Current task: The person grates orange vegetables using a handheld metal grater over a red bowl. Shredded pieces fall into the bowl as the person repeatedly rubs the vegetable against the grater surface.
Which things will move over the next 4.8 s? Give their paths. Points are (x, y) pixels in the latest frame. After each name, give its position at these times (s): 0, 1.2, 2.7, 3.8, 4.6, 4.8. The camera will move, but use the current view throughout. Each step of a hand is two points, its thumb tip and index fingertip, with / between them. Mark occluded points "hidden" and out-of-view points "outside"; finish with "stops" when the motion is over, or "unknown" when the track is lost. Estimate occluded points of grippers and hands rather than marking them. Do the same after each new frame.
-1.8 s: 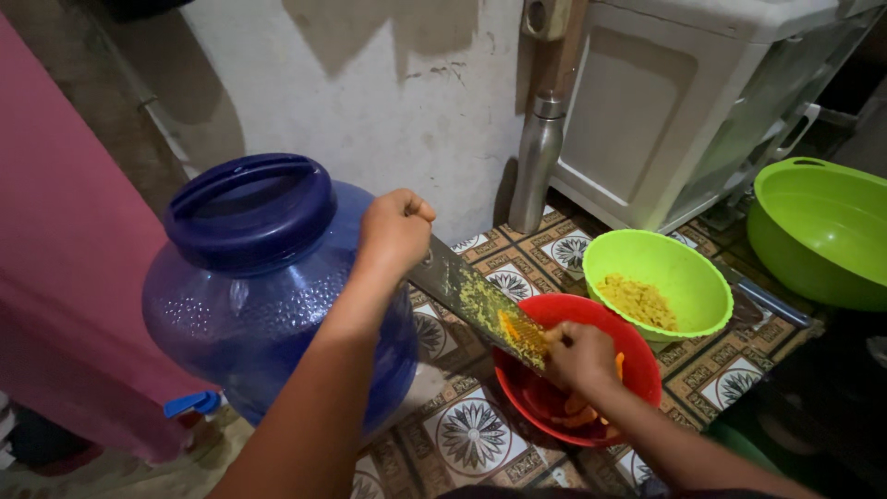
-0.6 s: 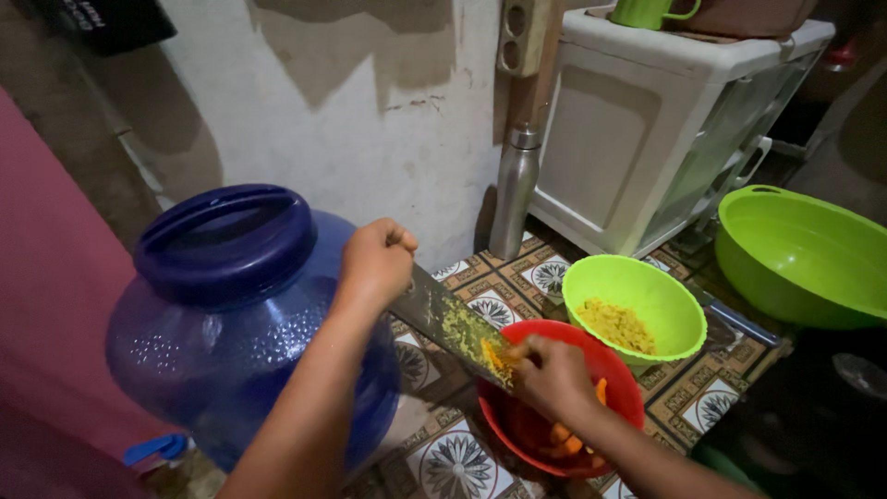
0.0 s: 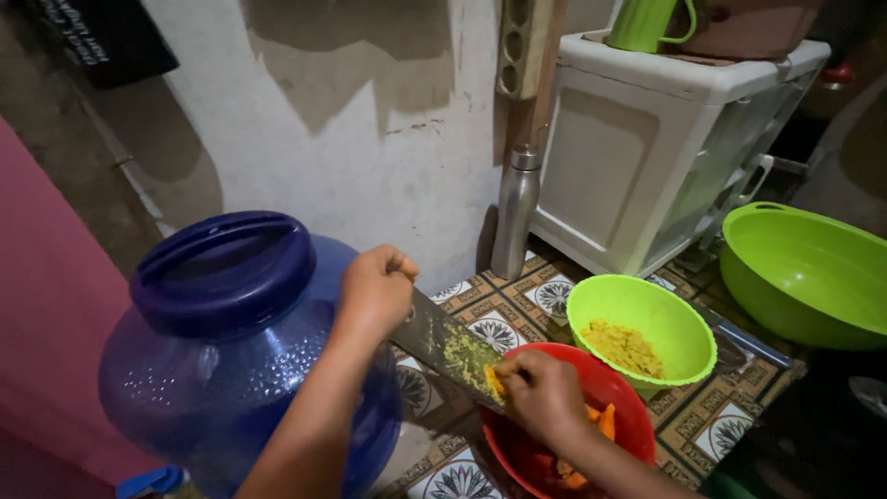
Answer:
flat metal grater: (452, 349) (463, 356) (455, 355) (461, 353) (476, 363) (477, 364)
small orange vegetable stub: (499, 377) (536, 391) (520, 386) (520, 382) hidden hidden
right hand: (514, 375)/(509, 371) (539, 396)/(538, 386) (523, 391)/(519, 386) (519, 385)/(519, 379) (590, 409)/(596, 408) (580, 432)/(587, 438)

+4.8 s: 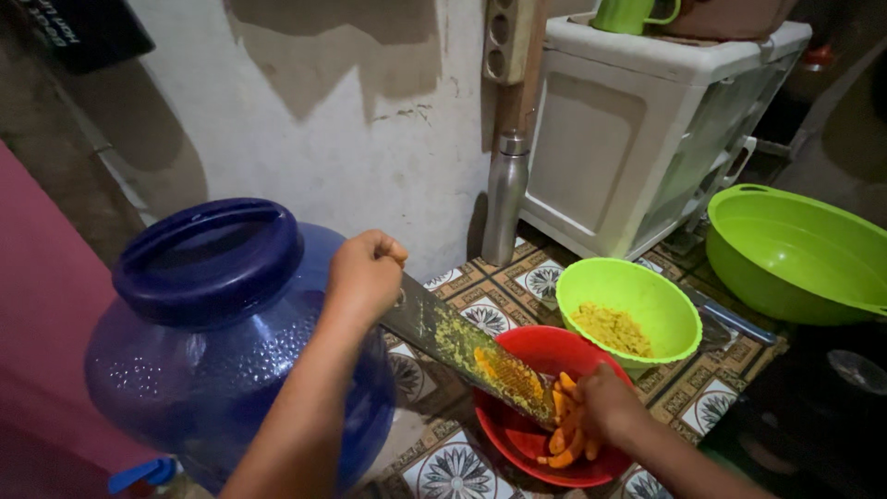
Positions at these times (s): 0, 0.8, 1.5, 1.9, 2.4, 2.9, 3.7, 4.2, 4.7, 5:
long orange vegetable piece: (570, 385) (566, 385) (557, 385) (555, 391) (560, 403) (506, 372) (513, 372) (513, 320) (522, 348) (512, 368)
right hand: (570, 410)/(577, 415) (573, 386)/(568, 378) (563, 392)/(559, 375) (563, 389)/(557, 373) (568, 408)/(564, 389) (516, 384)/(508, 365) (529, 384)/(518, 365) (507, 335)/(503, 319) (519, 360)/(520, 338) (516, 369)/(518, 359)

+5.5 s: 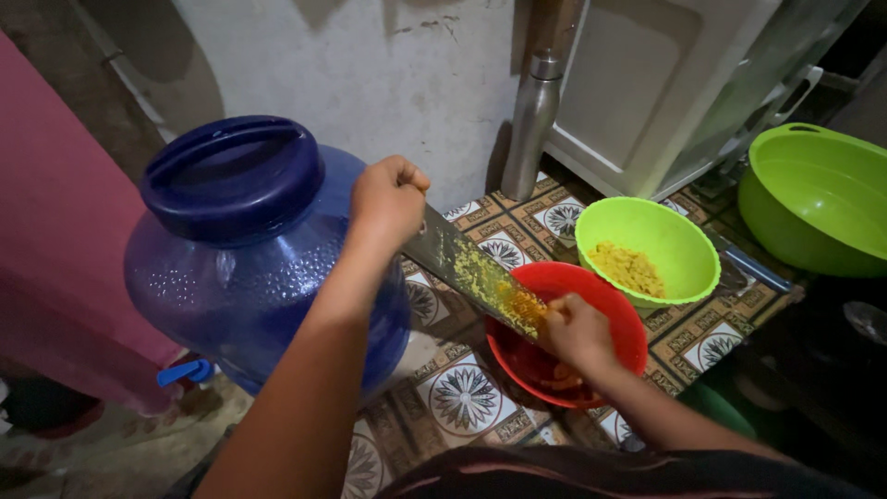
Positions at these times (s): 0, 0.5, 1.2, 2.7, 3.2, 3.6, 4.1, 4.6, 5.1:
long orange vegetable piece: (546, 312) (546, 314) (503, 283) (524, 295) (534, 303) (506, 285) (520, 294) (517, 294) (512, 295)
right hand: (547, 304)/(550, 300) (543, 306)/(548, 302) (518, 293)/(518, 288) (530, 308)/(529, 297) (539, 312)/(535, 309) (522, 300)/(518, 298) (529, 306)/(526, 301) stops

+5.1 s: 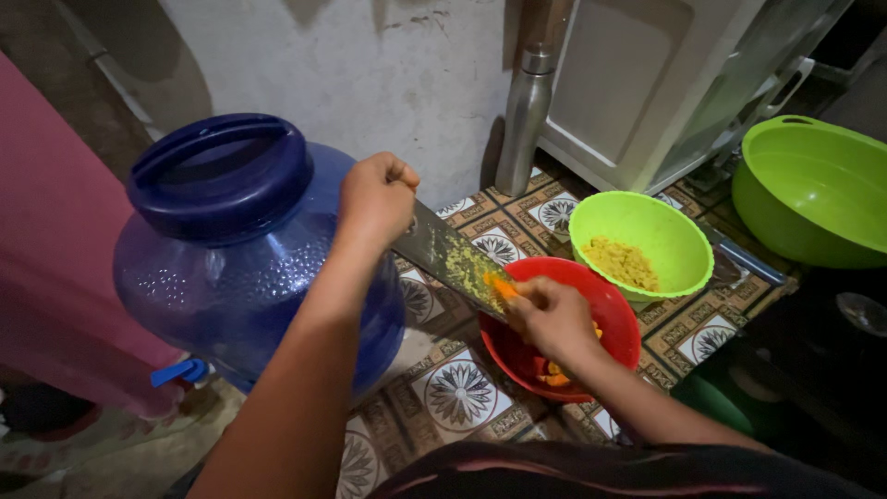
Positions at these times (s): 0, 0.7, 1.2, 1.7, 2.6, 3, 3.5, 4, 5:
long orange vegetable piece: (504, 290) (541, 309) (487, 276) (491, 279) (522, 293) (513, 287) (509, 286) (508, 283) (493, 279)
right hand: (517, 302)/(513, 296) (547, 313)/(546, 317) (503, 289)/(495, 274) (509, 293)/(503, 282) (528, 300)/(522, 295) (518, 294)/(512, 283) (514, 292)/(508, 285) (516, 293)/(510, 283) (508, 292)/(499, 283)

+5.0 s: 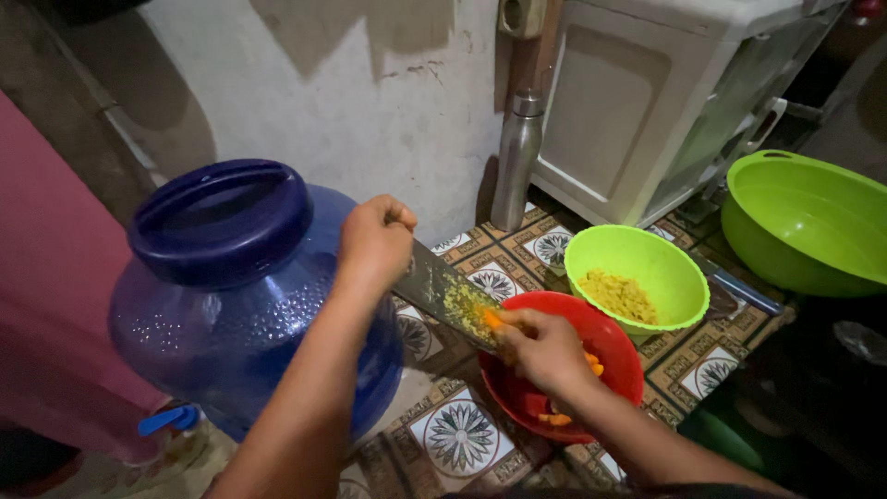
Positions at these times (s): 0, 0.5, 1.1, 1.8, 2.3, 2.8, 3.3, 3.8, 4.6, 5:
flat metal grater: (453, 301) (451, 299) (457, 302) (468, 309) (469, 310) (470, 310) (472, 307) (471, 306) (466, 306) (458, 303)
long orange vegetable piece: (493, 320) (494, 322) (506, 327) (533, 345) (542, 345) (545, 351) (549, 352) (544, 347) (521, 334) (498, 323)
right hand: (509, 334)/(500, 324) (510, 336)/(502, 327) (515, 338)/(509, 333) (531, 345)/(524, 346) (546, 359)/(544, 353) (555, 355)/(543, 339) (553, 360)/(542, 341) (548, 349)/(536, 330) (529, 345)/(519, 320) (510, 334)/(503, 311)

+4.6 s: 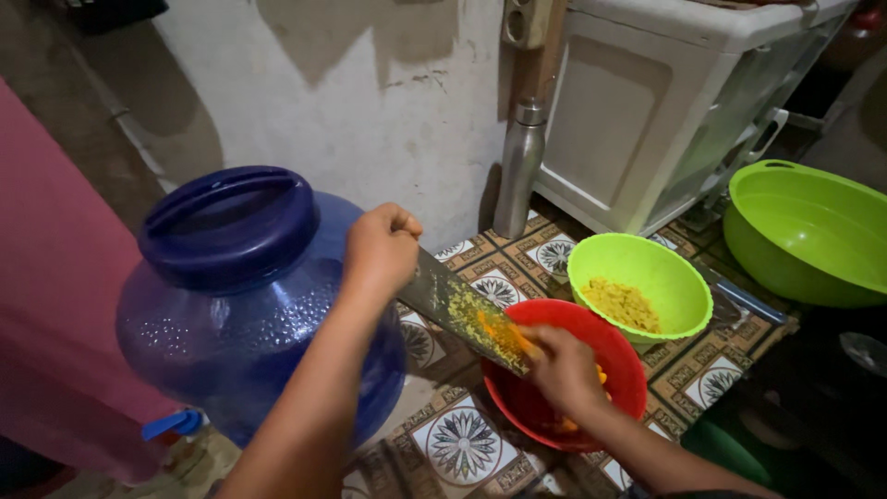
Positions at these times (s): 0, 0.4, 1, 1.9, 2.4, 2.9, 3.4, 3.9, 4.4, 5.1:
flat metal grater: (467, 313) (460, 311) (446, 300) (455, 307) (455, 307) (457, 310) (461, 312) (466, 314) (467, 314) (460, 309)
long orange vegetable piece: (523, 341) (499, 330) (467, 303) (494, 326) (493, 325) (500, 328) (509, 330) (526, 343) (531, 344) (498, 329)
right hand: (531, 352)/(520, 327) (512, 342)/(505, 318) (479, 317)/(479, 296) (512, 339)/(506, 319) (506, 337)/(500, 324) (510, 335)/(509, 319) (516, 337)/(515, 319) (529, 348)/(528, 336) (531, 349)/(533, 340) (512, 341)/(509, 326)

